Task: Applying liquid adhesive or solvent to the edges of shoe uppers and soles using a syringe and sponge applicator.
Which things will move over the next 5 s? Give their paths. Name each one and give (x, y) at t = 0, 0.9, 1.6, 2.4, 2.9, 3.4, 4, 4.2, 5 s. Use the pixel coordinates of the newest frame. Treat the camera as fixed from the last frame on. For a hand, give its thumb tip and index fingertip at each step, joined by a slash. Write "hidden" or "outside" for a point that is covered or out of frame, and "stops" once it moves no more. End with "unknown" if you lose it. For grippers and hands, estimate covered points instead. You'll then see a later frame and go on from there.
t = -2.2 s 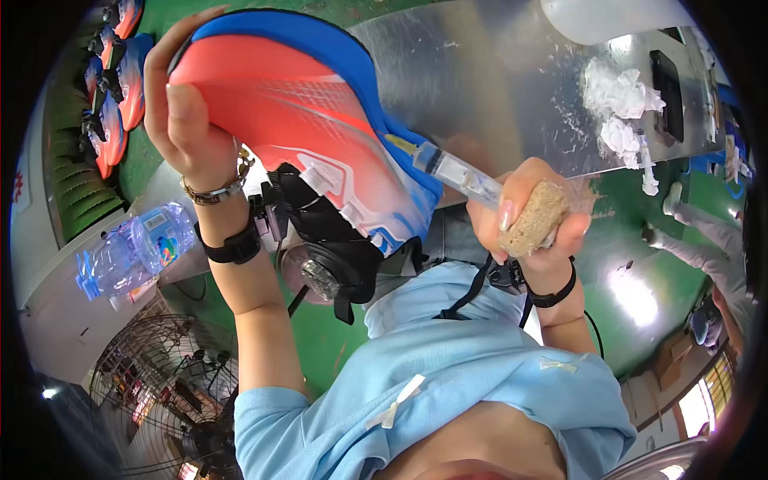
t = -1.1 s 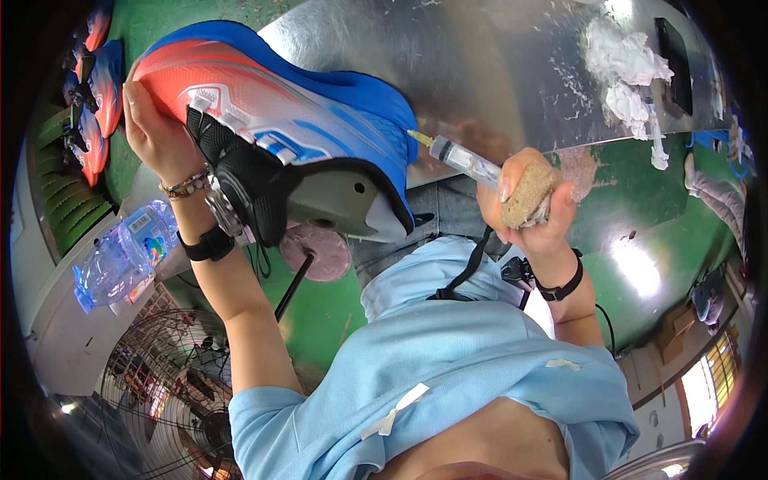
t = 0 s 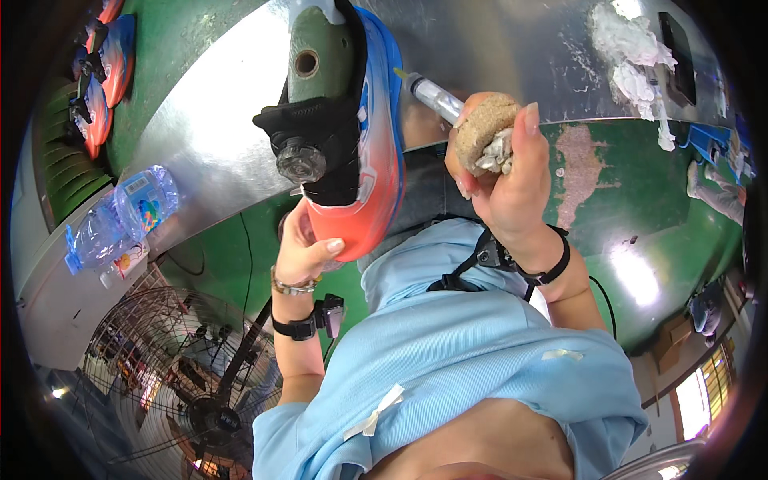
coral and blue sneaker: (346, 138) (358, 122) (382, 97) (396, 75) (397, 31) (395, 29) outside outside (123, 41)
syringe with sponge pad: (456, 114) (528, 206) (592, 237) (600, 225) (584, 210) (565, 209) (644, 198) (660, 122) (641, 119)
left hand: (339, 243)/(333, 200) (412, 221)/(438, 155) (454, 164)/(488, 104) (489, 108)/(521, 67) (492, 26)/(514, 28) (490, 18)/(515, 34) outside outside (310, 162)/(299, 114)
right hand: (538, 100)/(459, 119) (634, 248)/(538, 226) (682, 337)/(605, 271) (646, 389)/(604, 269) (597, 390)/(575, 262) (568, 366)/(555, 248) (649, 321)/(631, 217) (691, 185)/(657, 136) (666, 128)/(639, 113)

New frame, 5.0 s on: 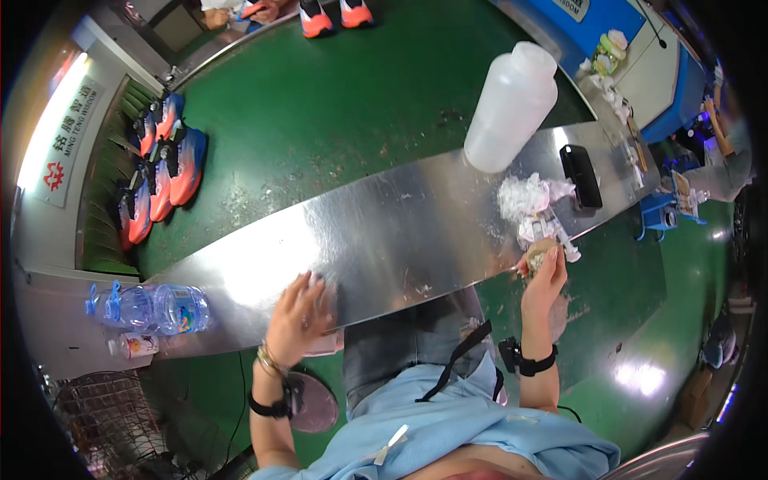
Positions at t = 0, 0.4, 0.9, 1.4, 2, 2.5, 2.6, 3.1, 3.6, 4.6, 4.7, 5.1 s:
coral and blue sneaker: hidden hidden hidden hidden hidden hidden hidden (445, 35) (445, 35) (403, 78) (384, 110) (307, 314)
syringe with sponge pad: (536, 252) (524, 241) (519, 248) (516, 245) (516, 244) (513, 244) (512, 242) (513, 244) (525, 244) (546, 245) (547, 248) (535, 237)
left hand: (321, 318)/(319, 285) (337, 321)/(322, 289) (311, 293)/(310, 275) (307, 291)/(307, 272) (312, 290)/(309, 273) (315, 290)/(311, 273) (314, 290)/(311, 273) (315, 290)/(312, 273) (328, 138)/(333, 129) (378, 100)/(380, 114) (348, 142)/(355, 152) (275, 356)/(285, 354)
right hand: (555, 247)/(537, 248) (534, 239)/(521, 239) (511, 244)/(513, 235) (509, 243)/(510, 236) (510, 244)/(514, 239) (511, 242)/(513, 237) (511, 242)/(512, 238) (512, 243)/(514, 238) (522, 258)/(526, 236) (556, 258)/(540, 248) (560, 263)/(543, 248) (545, 240)/(530, 237)

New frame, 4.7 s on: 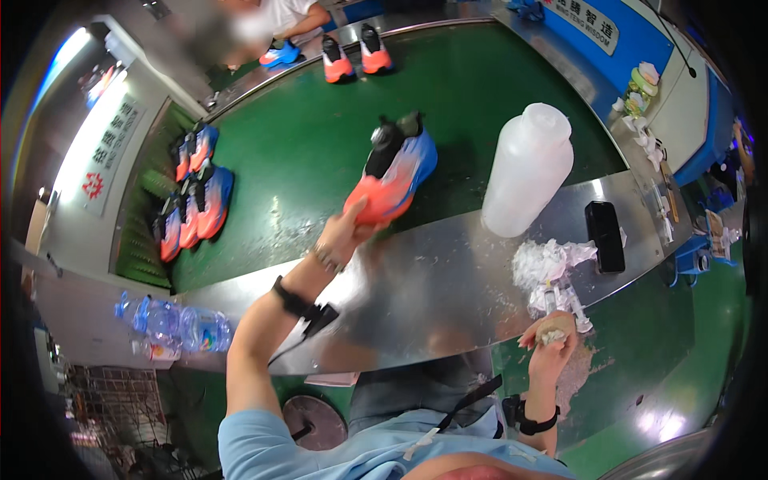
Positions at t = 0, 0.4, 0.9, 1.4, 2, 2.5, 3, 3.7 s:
coral and blue sneaker: (392, 174) (307, 363) (287, 353) (271, 353) (265, 342) (248, 340) (252, 324) (310, 305)
syringe with sponge pad: (552, 324) (542, 310) (544, 313) (542, 312) (533, 317) (396, 342) (401, 334) (396, 333)
left hand: (362, 200)/(372, 209) (279, 391)/(289, 390) (271, 308)/(265, 281) (295, 297)/(287, 265) (303, 297)/(297, 261) (332, 328)/(322, 277) (327, 327)/(324, 267) (274, 273)/(281, 240)
right hand: (560, 343)/(549, 322) (551, 315)/(538, 308) (550, 314)/(540, 310) (551, 314)/(537, 309) (549, 317)/(531, 303) (509, 412)/(414, 373) (494, 374)/(418, 362) (457, 336)/(411, 347)

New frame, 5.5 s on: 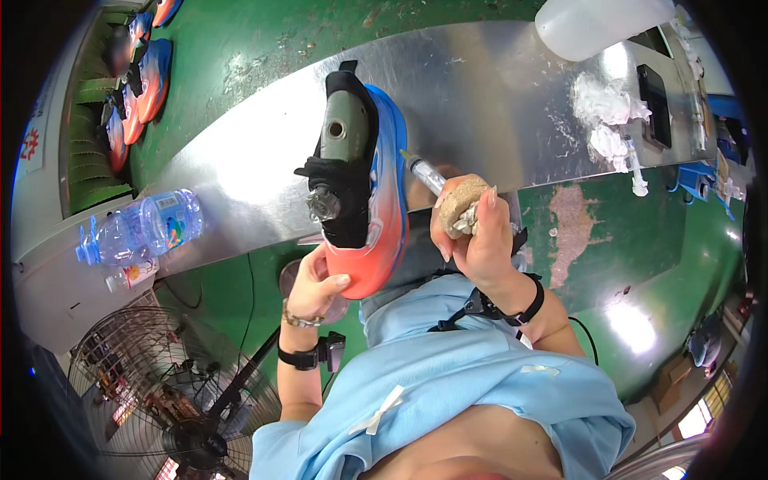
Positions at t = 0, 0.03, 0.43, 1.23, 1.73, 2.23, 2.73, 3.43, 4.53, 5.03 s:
coral and blue sneaker: (362, 186) (364, 187) (364, 187) (382, 149) (393, 135) (391, 90) (384, 84) (196, 34) (186, 46) (186, 46)
syringe with sponge pad: (439, 187) (440, 189) (442, 206) (548, 249) (544, 246) (531, 225) (577, 218) (622, 158) (606, 150) (605, 149)
left hand: (343, 278)/(344, 241) (348, 279)/(350, 239) (363, 280)/(374, 235) (446, 207)/(473, 161) (467, 173)/(494, 132) (461, 106)/(485, 97) (449, 106)/(474, 100) (176, 67)/(179, 76) (313, 194)/(303, 170) (315, 89)/(310, 64)
right hand: (487, 191)/(443, 201) (488, 192)/(444, 202) (514, 198)/(452, 216) (631, 317)/(547, 279) (567, 348)/(530, 269) (541, 343)/(512, 256) (592, 340)/(566, 246) (638, 166)/(615, 158) (601, 153)/(598, 145) (595, 149)/(594, 141)

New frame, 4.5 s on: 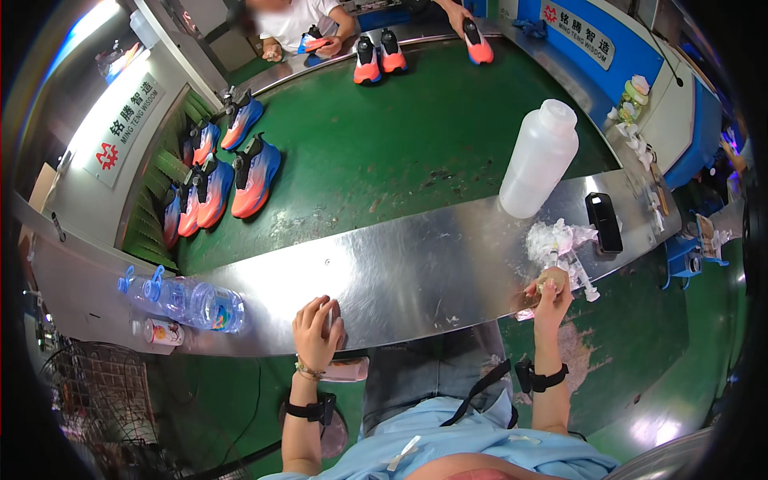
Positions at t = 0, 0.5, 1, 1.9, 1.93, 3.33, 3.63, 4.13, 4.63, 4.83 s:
coral and blue sneaker: (476, 43) (476, 43) (476, 43) (448, 184) (443, 199) (412, 286) (410, 285) (392, 274) (381, 275) (377, 277)
syringe with sponge pad: (552, 276) (551, 275) (549, 282) (552, 278) (552, 277) (496, 275) (499, 274) (474, 284) (455, 304) (457, 313)
left hand: (337, 323)/(332, 304) (350, 250)/(349, 231) (484, 111)/(482, 117) (381, 228)/(387, 235) (367, 261)/(375, 267) (422, 280)/(413, 225) (419, 277)/(411, 220) (379, 243)/(376, 204) (341, 223)/(346, 197) (337, 217)/(340, 197)
right hand: (547, 279)/(545, 274) (542, 278)/(543, 272) (540, 290)/(542, 280) (549, 285)/(546, 275) (550, 284)/(546, 274) (599, 280)/(519, 288) (612, 280)/(515, 289) (546, 278)/(492, 297) (518, 300)/(465, 317) (518, 308)/(468, 326)

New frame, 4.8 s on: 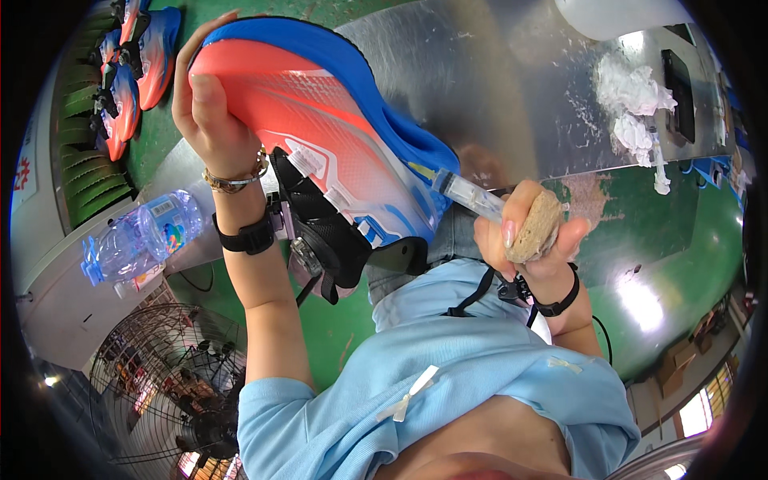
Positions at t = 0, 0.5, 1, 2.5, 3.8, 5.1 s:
coral and blue sneaker: (326, 144) (330, 151) (335, 124) (401, 194) (471, 124) (175, 17)
syringe with sponge pad: (490, 206) (510, 218) (506, 182) (505, 238) (608, 248) (660, 147)
left hand: (194, 73)/(216, 23) (195, 66)/(223, 35) (215, 110)/(235, 105) (415, 273)/(435, 232) (538, 138)/(552, 101) (173, 34)/(198, 29)
right hand: (601, 231)/(507, 233) (598, 237)/(523, 241) (584, 203)/(506, 200) (592, 252)/(510, 249) (637, 379)/(601, 278) (671, 176)/(647, 147)

